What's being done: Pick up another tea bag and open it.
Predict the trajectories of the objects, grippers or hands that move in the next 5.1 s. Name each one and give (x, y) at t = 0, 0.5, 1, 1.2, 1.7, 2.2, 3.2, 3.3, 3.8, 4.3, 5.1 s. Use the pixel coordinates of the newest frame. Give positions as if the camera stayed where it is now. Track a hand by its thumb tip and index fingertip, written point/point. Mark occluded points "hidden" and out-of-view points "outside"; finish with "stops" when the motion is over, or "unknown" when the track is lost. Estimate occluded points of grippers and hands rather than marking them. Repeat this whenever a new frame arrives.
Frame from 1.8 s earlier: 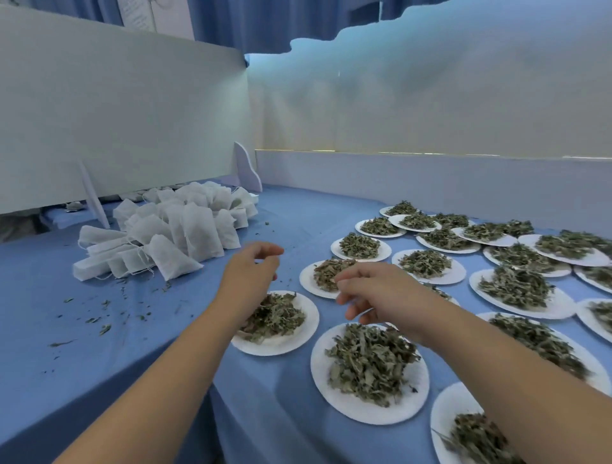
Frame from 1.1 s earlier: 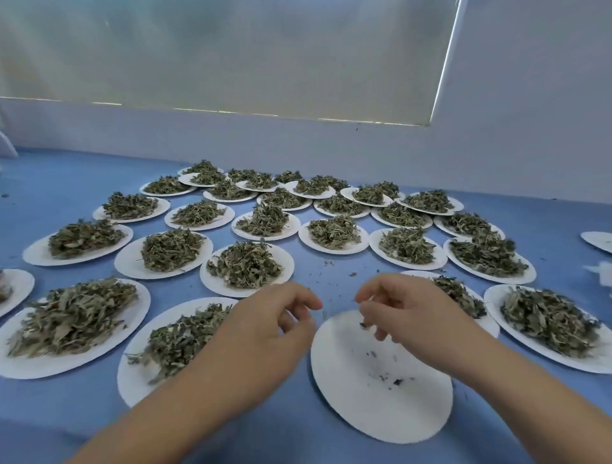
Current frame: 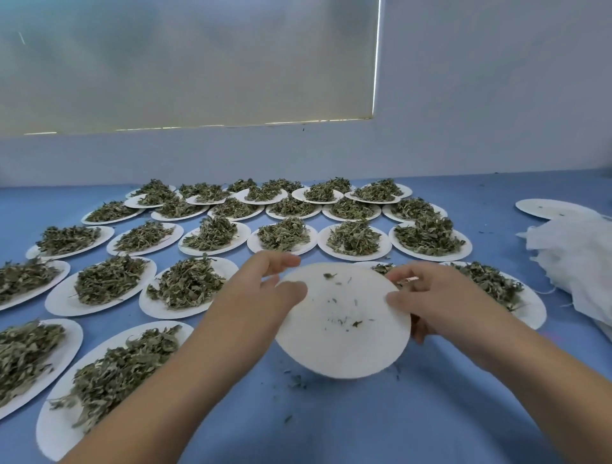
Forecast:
empty white paper plate: (344, 320) (472, 206) (488, 200) (485, 211) (490, 213) stops
white drawstring tea bag: hidden hidden hidden hidden hidden outside (538, 197) (501, 195) (452, 211) (450, 221) (443, 227)
paper plate of dried herbs: (390, 275) (390, 275) (390, 275) (390, 275) (390, 275) (390, 275) (390, 275) (390, 275) (390, 275) (390, 292) (378, 354)
left hand: (301, 274)/(306, 256) (346, 224)/(354, 221) (349, 234)/(360, 238) (353, 237)/(364, 235) (351, 247)/(365, 249) (347, 251)/(361, 252) (313, 255)/(316, 267) (312, 260)/(311, 276) (326, 282)/(312, 286) (337, 287)/(332, 301) (313, 331)/(310, 339)
right hand: (388, 296)/(380, 288) (512, 217)/(510, 213) (511, 205)/(518, 205) (518, 197)/(521, 204) (576, 231)/(584, 237) outside (541, 188)/(545, 208) (506, 184)/(505, 203) (464, 200)/(458, 211) (457, 215)/(454, 224) (451, 220)/(446, 229)

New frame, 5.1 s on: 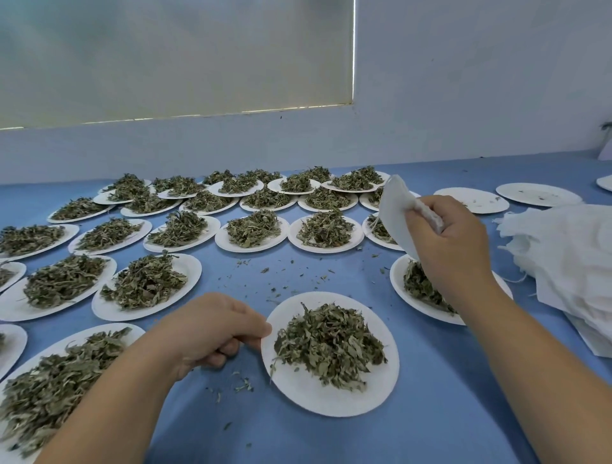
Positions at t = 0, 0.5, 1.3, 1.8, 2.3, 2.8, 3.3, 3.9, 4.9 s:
white drawstring tea bag: (402, 215) (357, 196) (297, 266) (295, 263) (287, 263) (297, 260) (302, 263) (289, 269) (296, 266)
left hand: (268, 330)/(264, 338) (262, 241)/(265, 229) (290, 266)/(299, 263) (287, 259)/(287, 275) (292, 265)/(283, 275) (303, 270)/(291, 278) (285, 260)/(288, 270) (277, 268)/(275, 267) (282, 261)/(285, 264)
right hand: (411, 208)/(403, 218) (362, 194)/(349, 196) (302, 267)/(293, 265) (290, 253)/(292, 252) (299, 257)/(293, 242) (300, 249)/(297, 240) (313, 269)/(298, 236) (301, 265)/(288, 235) (307, 265)/(306, 249)

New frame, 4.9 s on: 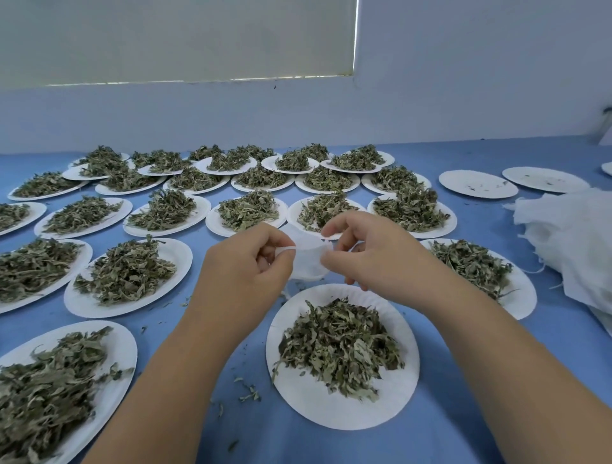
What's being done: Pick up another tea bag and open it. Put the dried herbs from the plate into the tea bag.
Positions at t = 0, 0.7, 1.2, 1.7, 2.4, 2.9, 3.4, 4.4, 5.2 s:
white drawstring tea bag: (306, 256) (296, 258) (298, 256) (298, 261) (305, 269) (306, 276) (312, 272) (310, 278) (300, 263)
pinch of dried herbs: hidden hidden (353, 319) (356, 302) (338, 266) (333, 277) (329, 269) (318, 283) (306, 261)
left hand: (290, 251)/(295, 255) (279, 248)/(283, 258) (280, 251)/(286, 246) (275, 249)/(284, 252) (292, 255)/(297, 257) (300, 261)/(308, 263) (305, 258)/(313, 264) (302, 254)/(311, 260) (285, 238)/(290, 246)
right hand: (319, 255)/(318, 237) (341, 354)/(316, 309) (333, 342)/(319, 308) (334, 317)/(323, 306) (324, 272)/(314, 262) (312, 283)/(295, 267) (309, 273)/(307, 257) (312, 263)/(303, 258) (298, 279)/(299, 231)

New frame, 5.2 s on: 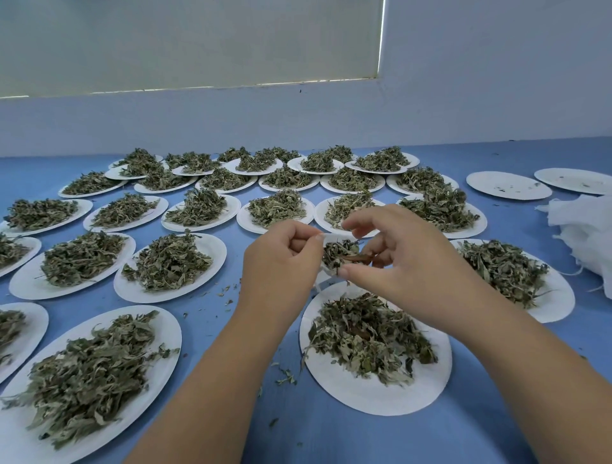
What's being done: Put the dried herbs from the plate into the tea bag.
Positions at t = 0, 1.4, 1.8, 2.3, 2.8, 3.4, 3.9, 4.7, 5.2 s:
white drawstring tea bag: (334, 256) (341, 267) (340, 263) (342, 266) (313, 237) (355, 264) (343, 258) (338, 255) (337, 258)
pinch of dried herbs: (340, 255) (344, 267) (342, 259) (345, 272) (349, 271) (354, 269) (338, 259) (335, 256) (331, 258)
pinch of dried herbs: hidden hidden hidden hidden hidden hidden (398, 336) (400, 324) (383, 299)
left hand: (319, 233)/(324, 240) (334, 242)/(343, 249) (331, 238)/(339, 245) (337, 241)/(345, 248) (356, 260)/(368, 260) (336, 241)/(351, 243) (323, 235)/(336, 236) (319, 233)/(332, 234) (318, 236)/(326, 242)
right hand: (333, 271)/(335, 225) (340, 255)/(332, 257) (334, 270)/(326, 257) (336, 263)/(332, 266) (347, 261)/(351, 254) (343, 248)/(366, 255) (379, 393)/(373, 311) (391, 332)/(379, 314) (386, 308)/(388, 312)

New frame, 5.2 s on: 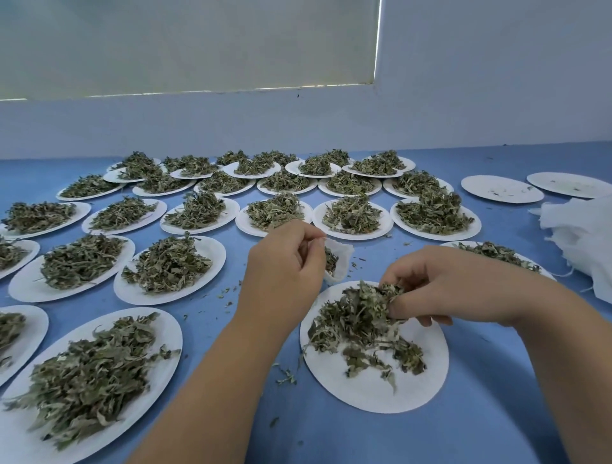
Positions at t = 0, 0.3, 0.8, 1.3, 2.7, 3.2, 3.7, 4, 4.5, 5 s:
white drawstring tea bag: (336, 260) (340, 264) (342, 265) (338, 268) (338, 279) (327, 262) (334, 264) (336, 264) (323, 255) (329, 256)
pinch of dried herbs: (381, 299) (363, 283) (348, 275) (350, 260) (345, 270) (332, 250) (334, 257) (338, 255) hidden hidden
left hand: (317, 239)/(324, 244) (320, 243)/(328, 248) (328, 250)/(333, 256) (331, 251)/(338, 256) (329, 248)/(339, 252) (309, 230)/(318, 234) (322, 240)/(331, 245) (326, 242)/(338, 245) (314, 232)/(324, 235) (317, 235)/(328, 238)
right hand: (384, 309)/(386, 312) (368, 291)/(386, 300) (356, 274)/(384, 269) (331, 270)/(354, 264) (336, 257)/(346, 258) (309, 288)/(323, 215) (338, 257)/(331, 252) (332, 265)/(330, 246) (322, 262)/(315, 262) (307, 291)/(313, 284)

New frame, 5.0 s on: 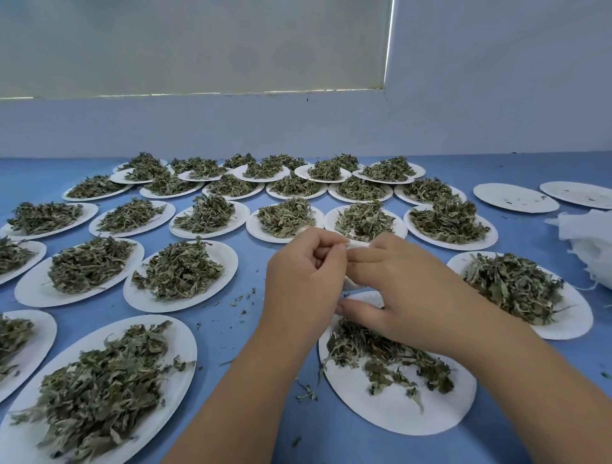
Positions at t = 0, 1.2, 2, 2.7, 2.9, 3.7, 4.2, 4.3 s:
white drawstring tea bag: (352, 266) (335, 250) (340, 256) (370, 284) (368, 290) (364, 294) (360, 283) (356, 279)
pinch of dried herbs: hidden (377, 326) (384, 306) (382, 286) (377, 282) (374, 296) (370, 283) (365, 276)
left hand: (338, 244)/(351, 247) (313, 226)/(329, 226) (318, 234)/(334, 234) (359, 265)/(366, 265) (360, 266)/(368, 268) (351, 265)/(365, 267) (346, 256)/(360, 261) (342, 252)/(353, 256)
right hand: (330, 303)/(333, 295) (359, 360)/(346, 300) (378, 312)/(373, 306) (375, 288)/(386, 294) (370, 283)/(377, 289) (368, 278)/(353, 288) (363, 265)/(369, 263) (365, 255)/(372, 241)

